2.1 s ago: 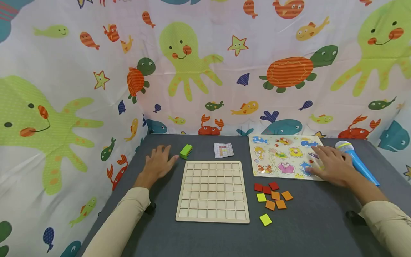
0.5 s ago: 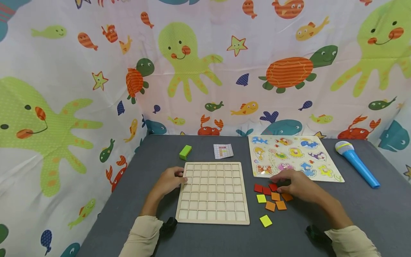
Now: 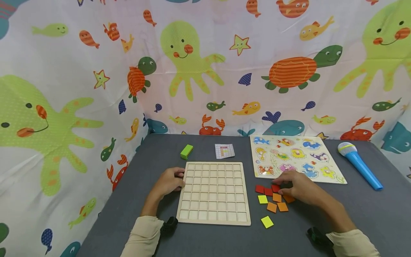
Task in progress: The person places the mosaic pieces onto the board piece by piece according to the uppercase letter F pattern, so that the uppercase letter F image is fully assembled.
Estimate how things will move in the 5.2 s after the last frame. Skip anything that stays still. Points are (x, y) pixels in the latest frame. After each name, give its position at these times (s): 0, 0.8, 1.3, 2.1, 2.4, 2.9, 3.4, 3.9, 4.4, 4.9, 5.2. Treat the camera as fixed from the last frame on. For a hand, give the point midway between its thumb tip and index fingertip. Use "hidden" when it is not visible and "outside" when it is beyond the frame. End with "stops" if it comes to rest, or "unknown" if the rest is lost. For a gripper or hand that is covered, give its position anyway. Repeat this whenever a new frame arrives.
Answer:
red square mosaic tile: (275, 188) (270, 183) (258, 182) (237, 182) (230, 182) (222, 179) (213, 174) (208, 172) stops
right hand: (275, 187) (269, 183) (257, 181) (237, 181) (231, 180) (222, 179) (214, 175) (209, 172) stops

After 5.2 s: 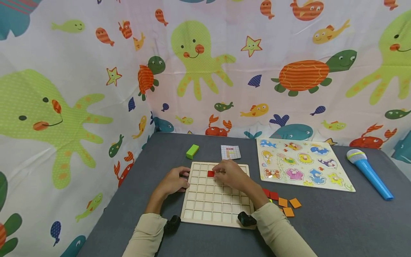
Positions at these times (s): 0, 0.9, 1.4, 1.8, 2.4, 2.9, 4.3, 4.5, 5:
red square mosaic tile: (266, 192) (266, 192) (266, 192) (266, 192) (266, 192) (265, 191) (265, 190) (263, 190) (259, 188)
right hand: (215, 173) (233, 176) (246, 180) (256, 184) (263, 185) (262, 188) (263, 191) (262, 189) (259, 187)

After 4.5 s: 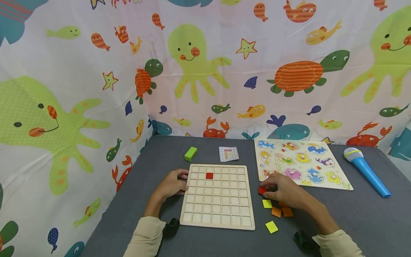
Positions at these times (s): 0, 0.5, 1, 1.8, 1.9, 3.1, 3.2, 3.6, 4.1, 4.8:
red square mosaic tile: (262, 191) (258, 188) (249, 184) (233, 180) (231, 179) (218, 175) stops
right hand: (261, 190) (258, 188) (248, 183) (232, 179) (231, 179) (219, 175) (218, 175) (218, 175) (218, 175) (228, 176)

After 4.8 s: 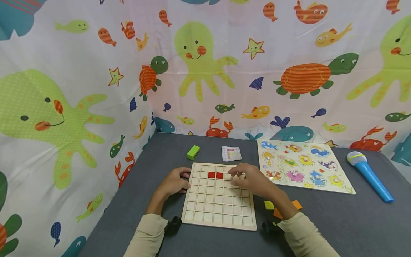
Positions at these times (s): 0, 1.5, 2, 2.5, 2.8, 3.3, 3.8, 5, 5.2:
red square mosaic tile: hidden hidden (275, 197) (275, 197) (275, 197) (277, 197) (275, 195) (256, 186) (252, 184)
right hand: (231, 177) (266, 189) (272, 191) (274, 194) (273, 195) (276, 196) (274, 195) (255, 185) (252, 183)

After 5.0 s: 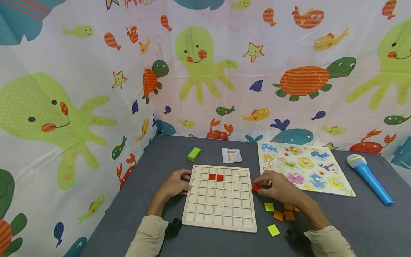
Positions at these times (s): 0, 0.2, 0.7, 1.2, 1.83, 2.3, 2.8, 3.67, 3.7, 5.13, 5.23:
red square mosaic tile: (256, 187) (252, 185) (244, 181) (238, 179) (230, 178) stops
right hand: (255, 187) (252, 185) (244, 181) (238, 179) (231, 177) (229, 176) (228, 177) (236, 181) (237, 181) (267, 196) (270, 196)

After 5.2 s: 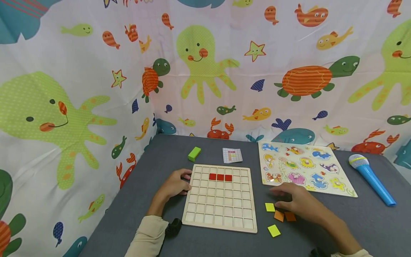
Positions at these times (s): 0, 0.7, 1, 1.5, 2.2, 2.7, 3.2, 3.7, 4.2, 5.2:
orange square mosaic tile: (299, 208) (299, 208) (299, 208) (298, 207) (295, 203) (287, 201) (273, 197) (257, 193) (242, 189) (220, 186)
right hand: (271, 197) (290, 200) (293, 202) (296, 203) (293, 202) (285, 201) (271, 198) (256, 192) (241, 188) (221, 186)

